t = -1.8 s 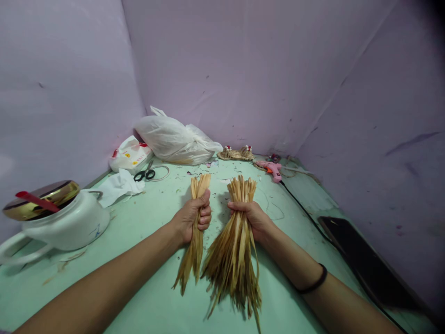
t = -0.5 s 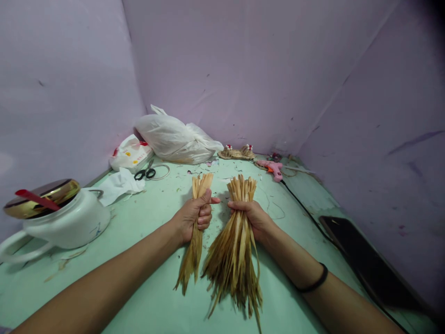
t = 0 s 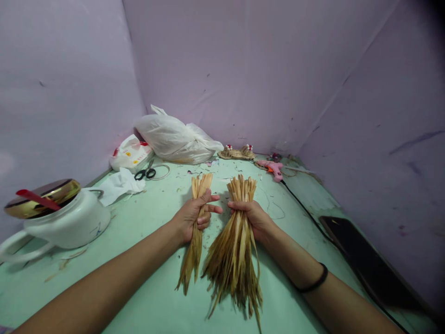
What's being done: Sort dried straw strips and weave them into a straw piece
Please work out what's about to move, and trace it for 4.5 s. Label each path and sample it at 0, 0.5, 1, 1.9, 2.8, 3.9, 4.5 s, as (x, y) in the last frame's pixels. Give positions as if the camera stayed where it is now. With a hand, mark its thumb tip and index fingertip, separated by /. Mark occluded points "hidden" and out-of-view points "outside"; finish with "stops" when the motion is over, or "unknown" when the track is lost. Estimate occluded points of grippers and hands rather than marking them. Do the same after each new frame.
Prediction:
thin bunch of dried corn husks: (196, 230) (197, 230) (207, 236) stops
thick bundle of dried straw strips: (236, 243) (236, 244) (237, 244) (237, 246) (239, 246) (243, 244) (248, 244)
left hand: (209, 189)/(218, 199) (212, 190)/(218, 196) (223, 200)/(226, 221) (228, 210)/(229, 203) (219, 206)/(218, 197) (218, 209)/(219, 199) (219, 210)/(216, 200)
right hand: (229, 205)/(234, 205) (228, 205)/(233, 205) (225, 203)/(228, 210) (225, 207)/(228, 203) (225, 213)/(225, 204) (229, 210)/(234, 208) (226, 205)/(228, 203)

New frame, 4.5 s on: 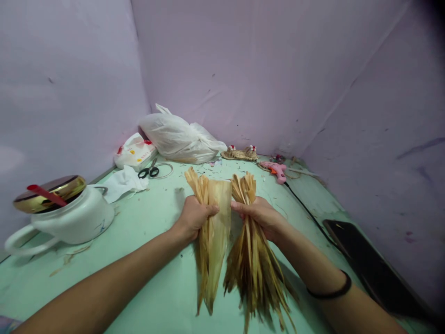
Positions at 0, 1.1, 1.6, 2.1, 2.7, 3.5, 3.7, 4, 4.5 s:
thin bunch of dried corn husks: (212, 237) (215, 241) (212, 238) (198, 220) (211, 241) (212, 245) (210, 244) (203, 231) (204, 228)
thick bundle of dried straw strips: (252, 245) (248, 251) (248, 249) (265, 227) (243, 249) (240, 253) (240, 252) (253, 238) (286, 223)
left hand: (222, 210)/(219, 200) (229, 212)/(226, 204) (224, 208)/(221, 200) (207, 196)/(209, 191) (230, 215)/(229, 202) (233, 218)/(229, 207) (232, 218)/(229, 210) (222, 205)/(218, 205) (217, 196)/(220, 197)
right hand: (229, 205)/(231, 203) (233, 218)/(230, 211) (231, 215)/(227, 204) (256, 199)/(258, 195) (226, 215)/(223, 203) (224, 220)/(220, 209) (226, 221)/(222, 211) (244, 207)/(243, 203) (269, 187)/(266, 187)

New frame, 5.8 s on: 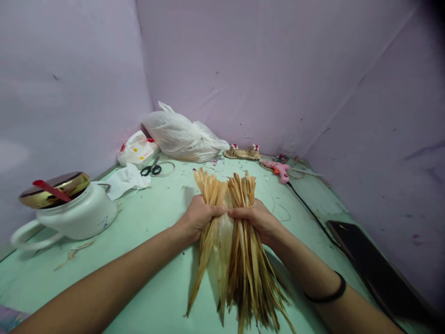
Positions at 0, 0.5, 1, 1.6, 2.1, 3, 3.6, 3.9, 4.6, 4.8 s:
thin bunch of dried corn husks: (212, 238) (214, 240) (181, 206) (185, 213) (204, 225) (203, 237) (194, 219) (168, 191) (200, 221) (208, 235)
thick bundle of dried straw strips: (248, 248) (245, 250) (280, 214) (332, 222) (244, 240) (239, 247) (252, 232) (254, 232) (262, 232) (243, 238)
left hand: (231, 210)/(229, 199) (234, 214)/(231, 203) (204, 189)/(200, 188) (206, 183)/(206, 185) (220, 195)/(222, 198) (226, 211)/(219, 213) (218, 198)/(211, 197) (186, 174)/(182, 173) (223, 196)/(214, 201) (238, 208)/(227, 213)
right hand: (229, 214)/(227, 203) (228, 215)/(225, 205) (273, 186)/(275, 183) (309, 176)/(297, 170) (231, 209)/(228, 200) (226, 214)/(226, 204) (242, 203)/(244, 201) unknown

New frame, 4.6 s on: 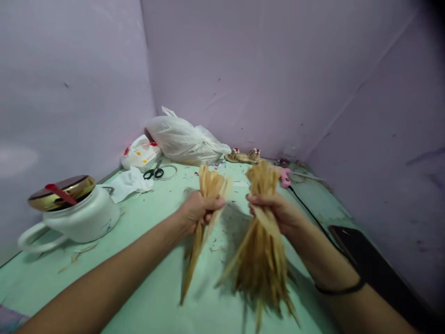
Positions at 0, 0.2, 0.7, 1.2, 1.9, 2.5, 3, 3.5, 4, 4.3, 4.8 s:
thin bunch of dried corn husks: (202, 225) (210, 239) (208, 231) (216, 238) (214, 235) (212, 229) (213, 235) (213, 234) (197, 210) (202, 223) (212, 237)
thick bundle of dried straw strips: (264, 237) (245, 243) (251, 239) (244, 247) (245, 247) (244, 246) (244, 252) (242, 250) (280, 233) (287, 232) (241, 251)
left hand: (225, 200)/(216, 205) (240, 212)/(229, 218) (218, 192)/(227, 201) (234, 208)/(233, 206) (230, 208)/(225, 200) (223, 200)/(219, 196) (227, 203)/(223, 198) (228, 205)/(223, 199) (210, 192)/(208, 191) (213, 194)/(213, 191) (229, 204)/(225, 199)
right hand: (252, 201)/(251, 194) (234, 206)/(225, 206) (244, 206)/(241, 201) (229, 211)/(230, 207) (225, 214)/(228, 200) (232, 212)/(234, 209) (227, 218)/(222, 207) (230, 220)/(225, 208) (269, 198)/(268, 195) (275, 194)/(267, 183) (226, 215)/(223, 206)

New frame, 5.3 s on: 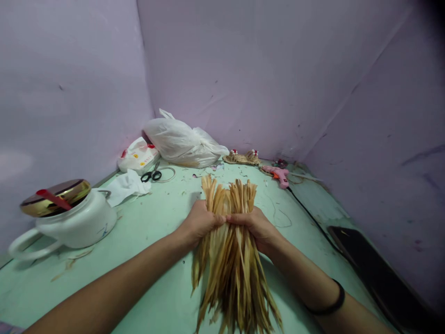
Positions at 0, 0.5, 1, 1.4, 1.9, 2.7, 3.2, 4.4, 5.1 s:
thin bunch of dried corn husks: (214, 242) (217, 240) (194, 212) (200, 223) (213, 241) (214, 242) (190, 210) (209, 240) (204, 236)
thick bundle of dried straw strips: (241, 252) (241, 252) (283, 232) (268, 235) (241, 252) (242, 252) (273, 225) (242, 254) (239, 255)
left hand: (231, 221)/(231, 209) (233, 221)/(231, 211) (210, 198)/(210, 197) (218, 200)/(220, 198) (231, 212)/(226, 204) (235, 222)/(234, 212) (204, 192)/(202, 190) (233, 225)/(233, 214) (227, 221)/(219, 221)
right hand: (228, 221)/(225, 209) (229, 221)/(225, 211) (271, 199)/(267, 193) (259, 199)/(253, 191) (225, 220)/(223, 208) (231, 222)/(225, 210) (265, 199)/(266, 196) (228, 217)/(224, 207) (225, 222)/(222, 212)

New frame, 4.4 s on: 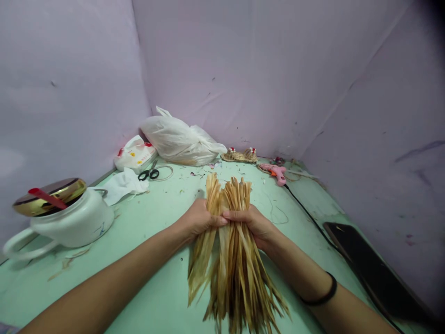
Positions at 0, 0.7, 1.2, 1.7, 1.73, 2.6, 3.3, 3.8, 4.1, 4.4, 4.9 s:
thin bunch of dried corn husks: (206, 238) (201, 233) (200, 221) (172, 197) (174, 199) (203, 221) (211, 230) (208, 227) (207, 223) stops
thick bundle of dried straw strips: (239, 250) (236, 251) (241, 241) (270, 218) (270, 220) (249, 239) (242, 245) stops
left hand: (230, 222)/(230, 211) (224, 218)/(216, 218) (218, 206)/(215, 204) (183, 179)/(182, 176) (186, 180)/(184, 178) (222, 195)/(223, 205) (227, 207)/(223, 205) (227, 205)/(221, 202) (220, 201)/(215, 198) stops
right hand: (225, 215)/(221, 205) (222, 219)/(220, 210) (234, 211)/(234, 208) (264, 191)/(268, 187) (263, 191)/(267, 187) (237, 203)/(241, 203) (230, 212)/(235, 211) (220, 217)/(220, 204) (226, 217)/(226, 206) (226, 216)/(225, 208) (232, 216)/(233, 212)

